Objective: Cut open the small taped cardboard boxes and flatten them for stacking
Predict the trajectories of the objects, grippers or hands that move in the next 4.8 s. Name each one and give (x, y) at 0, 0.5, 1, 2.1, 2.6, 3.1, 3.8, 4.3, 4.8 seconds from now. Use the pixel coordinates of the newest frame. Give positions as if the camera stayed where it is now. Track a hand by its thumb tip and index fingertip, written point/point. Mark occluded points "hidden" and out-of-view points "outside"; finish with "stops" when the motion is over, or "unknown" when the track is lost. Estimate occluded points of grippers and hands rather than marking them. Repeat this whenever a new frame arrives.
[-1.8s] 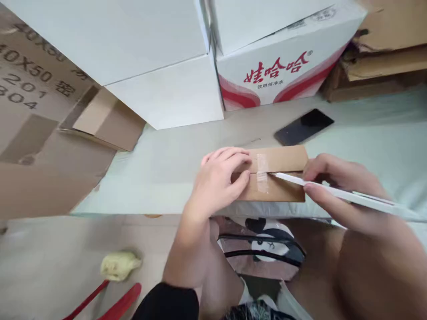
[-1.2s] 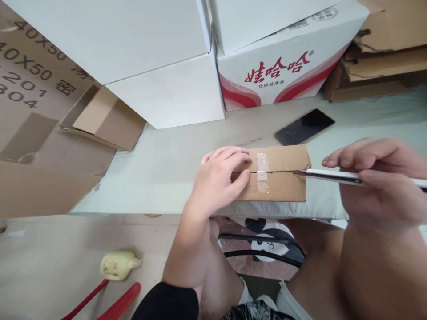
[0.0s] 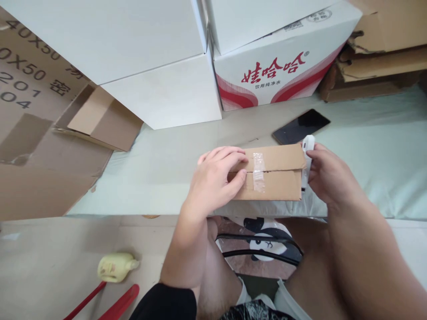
small brown cardboard box: (256, 173) (256, 173) (258, 173) (254, 183) (255, 179) stops
white utility knife: (307, 160) (294, 146) (298, 151) (303, 156) (312, 167) (326, 185) (318, 199) (321, 205) (325, 202)
left hand: (241, 169)/(247, 166) (241, 170)/(247, 165) (250, 186)/(252, 168) (247, 188)/(234, 181) (247, 183)/(233, 178) (251, 183)/(237, 178) (246, 182)/(237, 179) (249, 181)/(237, 179) (250, 181)/(237, 178)
right hand: (301, 153)/(299, 147) (296, 150)/(288, 152) (292, 160)/(287, 152) (279, 176)/(288, 144) unknown

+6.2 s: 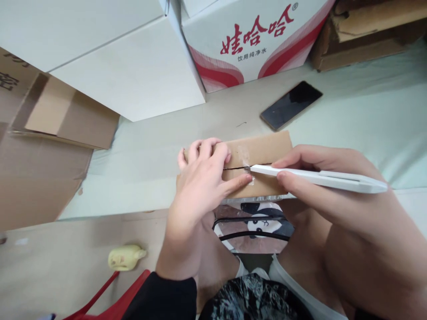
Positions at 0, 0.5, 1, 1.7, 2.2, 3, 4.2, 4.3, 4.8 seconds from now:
white utility knife: (318, 178) (329, 179) (349, 176) (335, 166) (326, 165) (319, 168) (331, 161) (340, 159) (333, 170)
left hand: (248, 174)/(226, 166) (250, 174)/(225, 166) (250, 174)/(224, 167) (247, 174)/(247, 162) stops
right hand: (276, 174)/(275, 184) (286, 175)/(282, 185) (325, 175)/(322, 183) (304, 170)/(303, 168) (280, 167)/(278, 167) (270, 169)/(269, 173) (285, 160)/(284, 169) (293, 156)/(293, 166) (284, 165)/(281, 177)

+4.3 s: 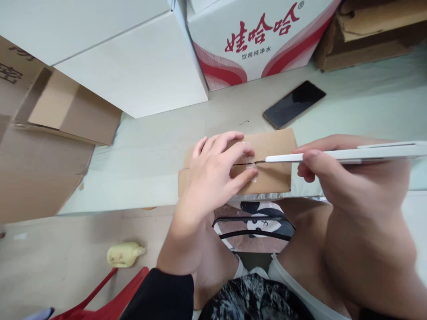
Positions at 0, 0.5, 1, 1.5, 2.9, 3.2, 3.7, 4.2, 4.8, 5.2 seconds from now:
small brown cardboard box: (240, 164) (239, 164) (240, 164) (239, 164) (239, 163) (239, 157) (239, 160) (240, 175) (239, 181) (239, 175)
white utility knife: (344, 155) (336, 166) (336, 162) (325, 164) (352, 150) (353, 150) (359, 151) (390, 145) (278, 140) (268, 135)
left hand: (251, 167)/(250, 157) (250, 168)/(250, 158) (252, 167)/(250, 158) (251, 167)/(251, 158) (238, 192)/(240, 155) (246, 185)/(238, 158) (246, 188)/(235, 170) (240, 201)/(230, 205) (236, 206)/(230, 210) (251, 211)/(238, 202)
right hand: (297, 152)/(296, 162) (286, 162)/(283, 173) (289, 158)/(285, 169) (282, 164)/(280, 177) (357, 145)/(338, 148) (357, 146)/(338, 149) (367, 147)/(346, 150) (390, 132)/(413, 128) (287, 141)/(278, 131) (266, 168)/(264, 151)

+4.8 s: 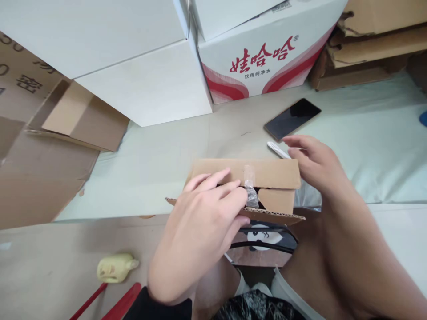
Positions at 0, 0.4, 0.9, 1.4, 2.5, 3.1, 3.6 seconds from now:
small brown cardboard box: (246, 188) (245, 183) (260, 185) (270, 186) (271, 181) (265, 168) (265, 161)
white utility knife: (280, 151) (272, 147) hidden hidden hidden hidden hidden
left hand: (242, 213)/(237, 217) (258, 218)/(245, 209) (265, 294)/(253, 220) (233, 196)/(205, 195) (234, 176)/(225, 188) (215, 162)/(208, 180) (220, 155)/(206, 186)
right hand: (289, 152)/(279, 143) (271, 177)/(268, 161) (324, 137)/(314, 140) (339, 142)/(327, 143) (347, 163)/(311, 180) (324, 158)/(340, 165) (316, 141)/(319, 144)

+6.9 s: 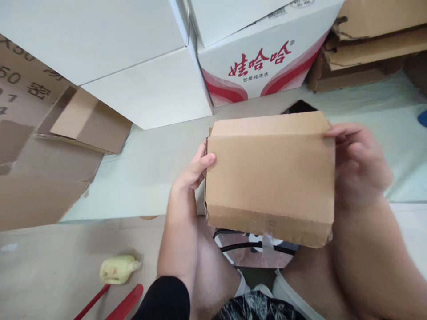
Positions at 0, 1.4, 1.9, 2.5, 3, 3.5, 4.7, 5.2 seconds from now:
small brown cardboard box: (269, 178) (263, 189) (268, 195) (271, 209) (265, 198) (266, 185) (230, 104) (243, 108)
left hand: (217, 152)/(218, 140) (221, 161)/(223, 146) (230, 172)/(232, 156) (236, 176)/(233, 158) (232, 154)/(207, 145) (227, 157)/(197, 135) (175, 132)/(176, 132) (197, 129)/(205, 132)
right hand: (333, 145)/(329, 137) (331, 159)/(304, 147) (320, 139)/(312, 151) (306, 143)/(307, 160) (310, 141)/(309, 160) (327, 132)/(318, 142) (265, 173)/(250, 148) (240, 169)/(234, 156)

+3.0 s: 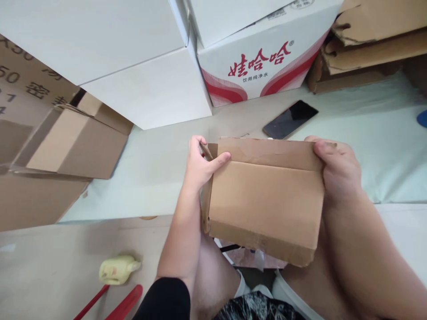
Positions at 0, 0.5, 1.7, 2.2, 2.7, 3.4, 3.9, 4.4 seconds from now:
small brown cardboard box: (265, 198) (266, 185) (230, 104) (243, 108) (258, 102) (257, 107) (231, 44) hidden
left hand: (232, 154)/(207, 146) (226, 157)/(197, 135) (175, 132)/(175, 132) (197, 129)/(205, 132) (212, 136)/(192, 133) (198, 133)/(194, 141) (222, 125)/(226, 126) (252, 138)/(244, 137)
right hand: (310, 142)/(309, 161) (326, 133)/(318, 142) (265, 173)/(249, 148) (239, 169)/(233, 156) unknown

